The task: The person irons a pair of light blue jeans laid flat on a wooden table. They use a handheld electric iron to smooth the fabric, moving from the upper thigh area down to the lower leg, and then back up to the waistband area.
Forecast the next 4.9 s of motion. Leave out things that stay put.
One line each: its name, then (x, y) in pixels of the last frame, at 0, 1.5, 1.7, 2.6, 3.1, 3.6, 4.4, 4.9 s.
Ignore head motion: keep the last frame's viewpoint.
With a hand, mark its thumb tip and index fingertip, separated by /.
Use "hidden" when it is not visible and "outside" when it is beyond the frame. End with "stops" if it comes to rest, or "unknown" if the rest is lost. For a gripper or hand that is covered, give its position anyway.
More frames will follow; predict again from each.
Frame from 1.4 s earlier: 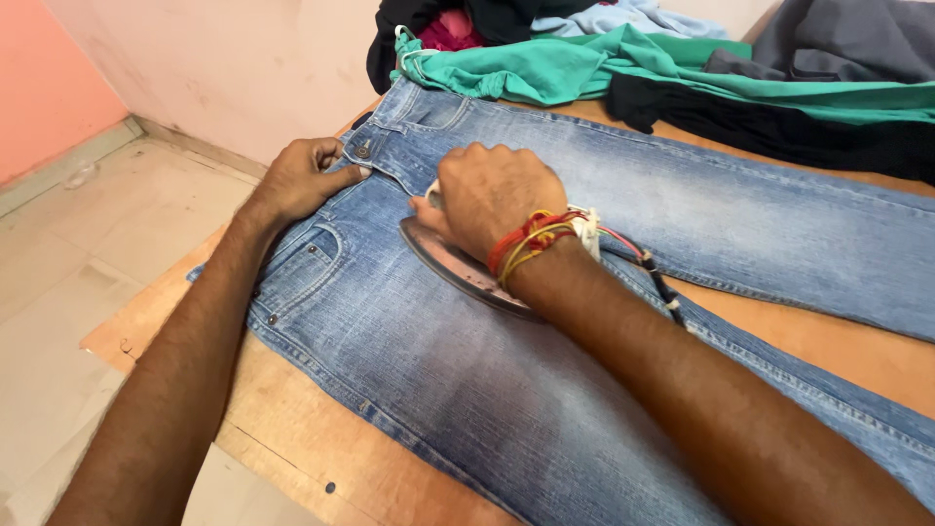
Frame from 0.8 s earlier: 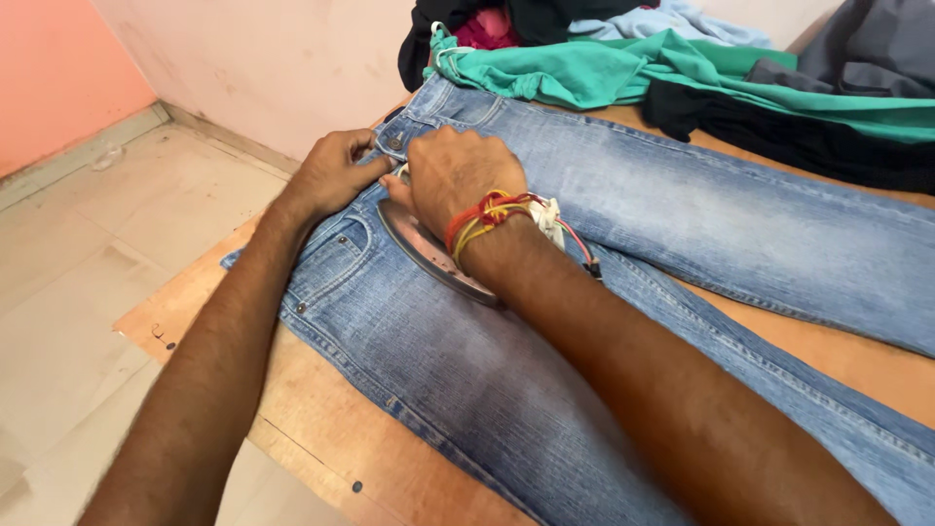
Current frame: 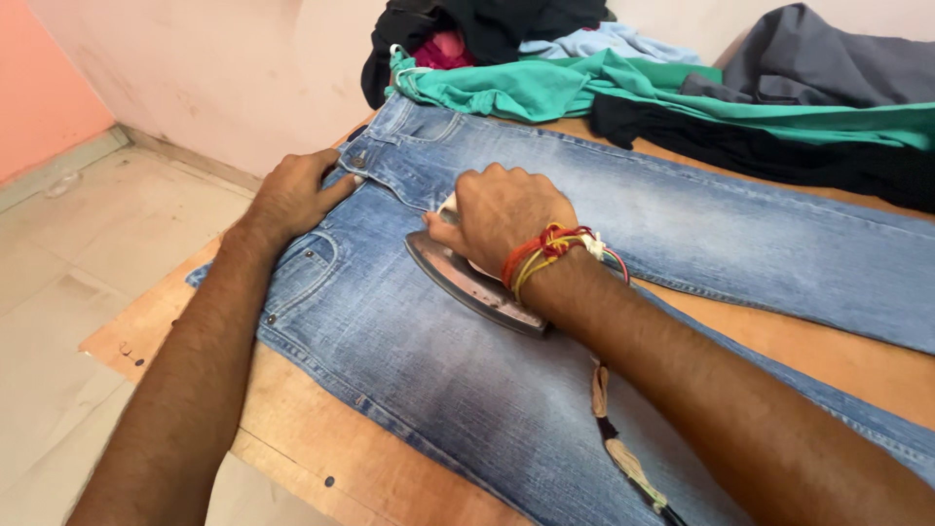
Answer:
white and silver electric iron: (489, 278) outside outside (609, 307) (830, 411) outside (581, 400) outside
right hand: (426, 222)/(483, 222) (892, 486)/outside (933, 490)/outside (547, 247)/(615, 246) (768, 349)/(828, 339) (934, 459)/outside (509, 352)/(577, 337) outside/(861, 521)

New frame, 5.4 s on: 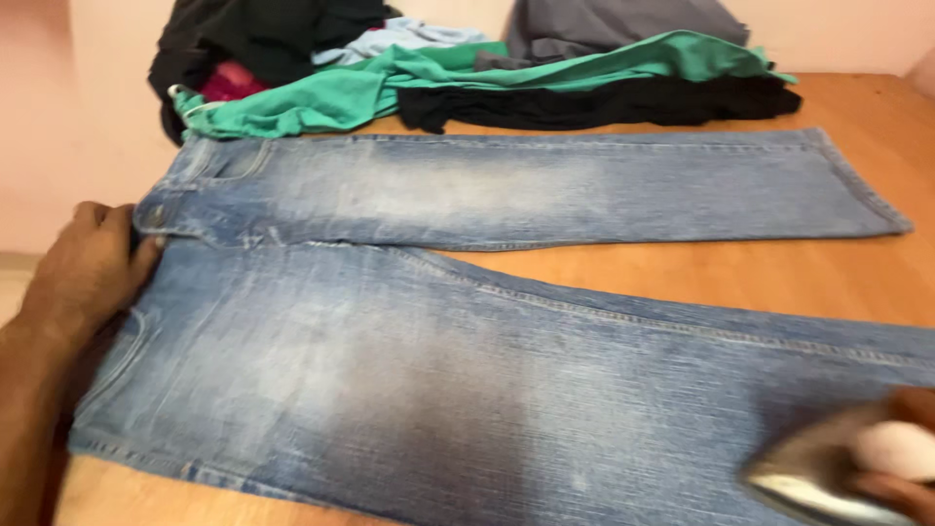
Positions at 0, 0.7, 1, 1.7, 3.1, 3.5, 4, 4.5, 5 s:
white and silver electric iron: (651, 452) (654, 450) (908, 467) (652, 414) (741, 434) (873, 461) (647, 411) (888, 480) outside
left hand: (178, 239)/(149, 209) (524, 349)/(543, 322) (525, 364)/(541, 332) (505, 289)/(525, 261) (793, 398)/(766, 388) outside (633, 412)/(640, 372) outside/(911, 422) outside

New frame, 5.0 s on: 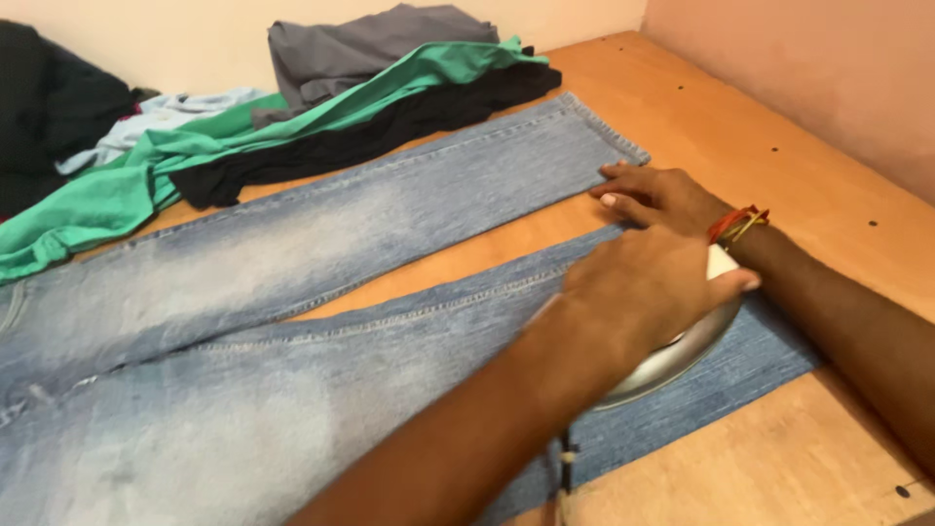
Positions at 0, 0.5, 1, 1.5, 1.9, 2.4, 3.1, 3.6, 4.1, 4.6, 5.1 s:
white and silver electric iron: (650, 333) (321, 479) (523, 401) (666, 296) (486, 365) (370, 480) (723, 350) (478, 442) (278, 429) (476, 304) (631, 237)
left hand: (744, 287)/(670, 276) (338, 470)/(330, 451) (589, 360)/(537, 343) (761, 240)/(686, 250) (553, 312)/(509, 312) (386, 473)/(374, 442) (841, 307)/(741, 328) (507, 427)/(481, 378) (301, 384)/(273, 370) (531, 245)/(488, 243) (706, 181)/(649, 211)
right hand: (608, 208)/(597, 198) (601, 218)/(593, 195) (613, 199)/(596, 189) (670, 139)/(652, 172) (643, 167)/(636, 201) (624, 185)/(620, 208) (663, 148)/(635, 202) (630, 193)/(625, 208) (616, 214)/(623, 217) (629, 189)/(632, 201) (693, 108)/(670, 150)

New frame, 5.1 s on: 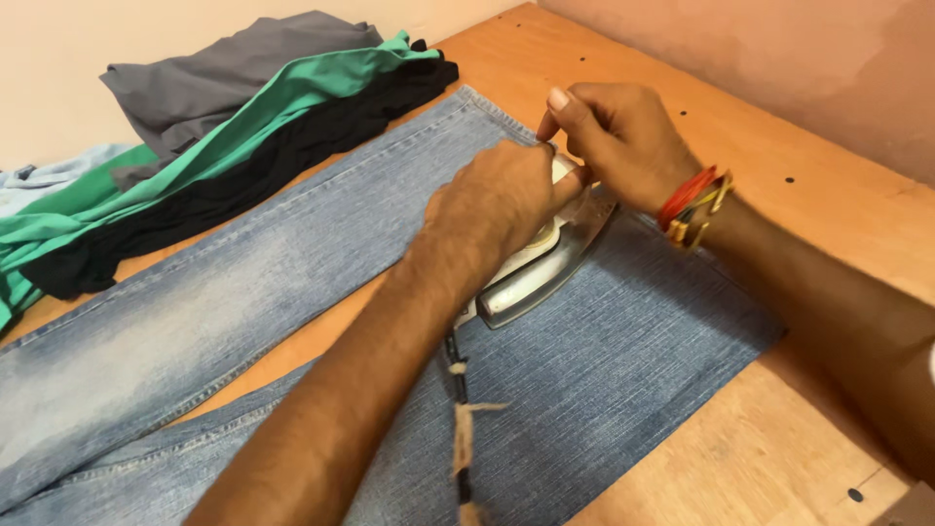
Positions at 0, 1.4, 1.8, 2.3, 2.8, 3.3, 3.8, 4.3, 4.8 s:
white and silver electric iron: (529, 245) (232, 478) (510, 340) (543, 332) outside outside (571, 383) (518, 461) outside
left hand: (587, 176)/(544, 212) (268, 429)/(260, 398) (597, 275)/(550, 283) (620, 263)/(556, 261) outside/(192, 510) (311, 524)/(295, 513) (670, 308)/(603, 330) (599, 403)/(529, 397) outside
right hand: (558, 100)/(552, 144) (537, 143)/(536, 193) (579, 97)/(550, 164) (556, 131)/(544, 199) (547, 138)/(541, 205) (561, 111)/(540, 196) (571, 103)/(543, 190) (547, 145)/(544, 206) (543, 147)/(543, 206)

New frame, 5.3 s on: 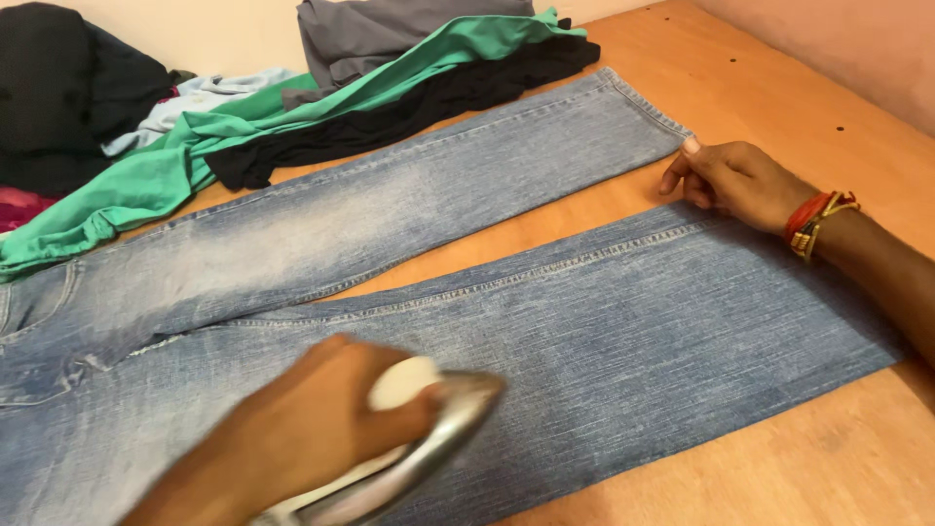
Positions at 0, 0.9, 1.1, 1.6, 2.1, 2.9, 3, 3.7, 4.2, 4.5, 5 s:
white and silver electric iron: (387, 446) (627, 316) (523, 374) (302, 455) (491, 363) (514, 357) (457, 390) (368, 445) (661, 362) (707, 330) (402, 444)
left hand: (432, 406)/(408, 420) (733, 248)/(651, 300) (596, 309)/(554, 344) (314, 403)/(310, 423) (555, 306)/(514, 325) (576, 307)/(567, 290) (497, 350)/(495, 340) (379, 435)/(388, 402) (762, 320)/(697, 306) (816, 278)/(746, 259) (430, 411)/(432, 401)

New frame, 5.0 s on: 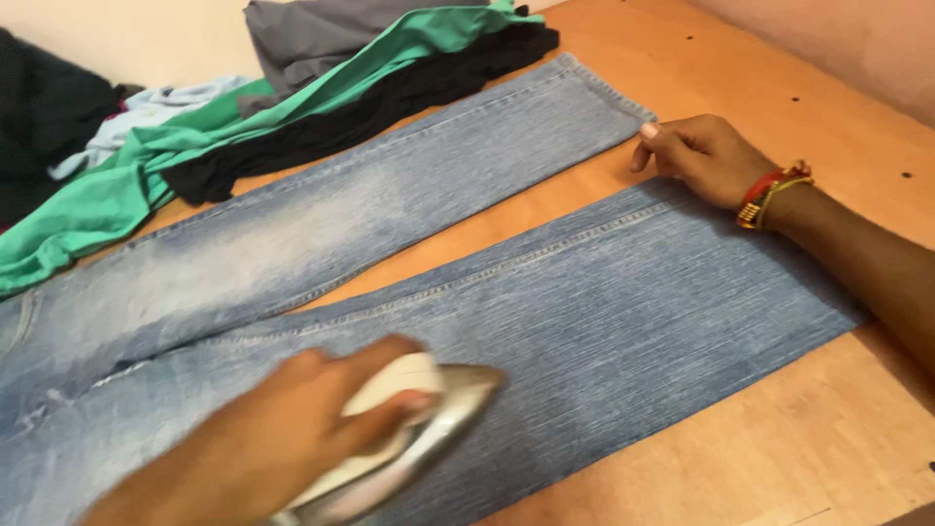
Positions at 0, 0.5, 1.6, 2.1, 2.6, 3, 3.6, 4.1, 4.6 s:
white and silver electric iron: (383, 441) (250, 427) (684, 252) (517, 325) (221, 488) (350, 437) (641, 316) (612, 330) (327, 485)
left hand: (408, 406)/(412, 396) (268, 366)/(273, 354) (770, 184)/(730, 164) (595, 280)/(578, 258) (266, 455)/(267, 447) (366, 411)/(357, 410) (665, 306)/(646, 304) (690, 302)/(667, 293) unknown
right hand: (645, 133)/(645, 173) (639, 137)/(636, 176) (715, 61)/(652, 158) (462, 239)/(455, 251) (14, 514)/(101, 450) (199, 429)/(252, 391) (586, 253)/(552, 254) (576, 249)/(539, 264) (191, 431)/(246, 404)

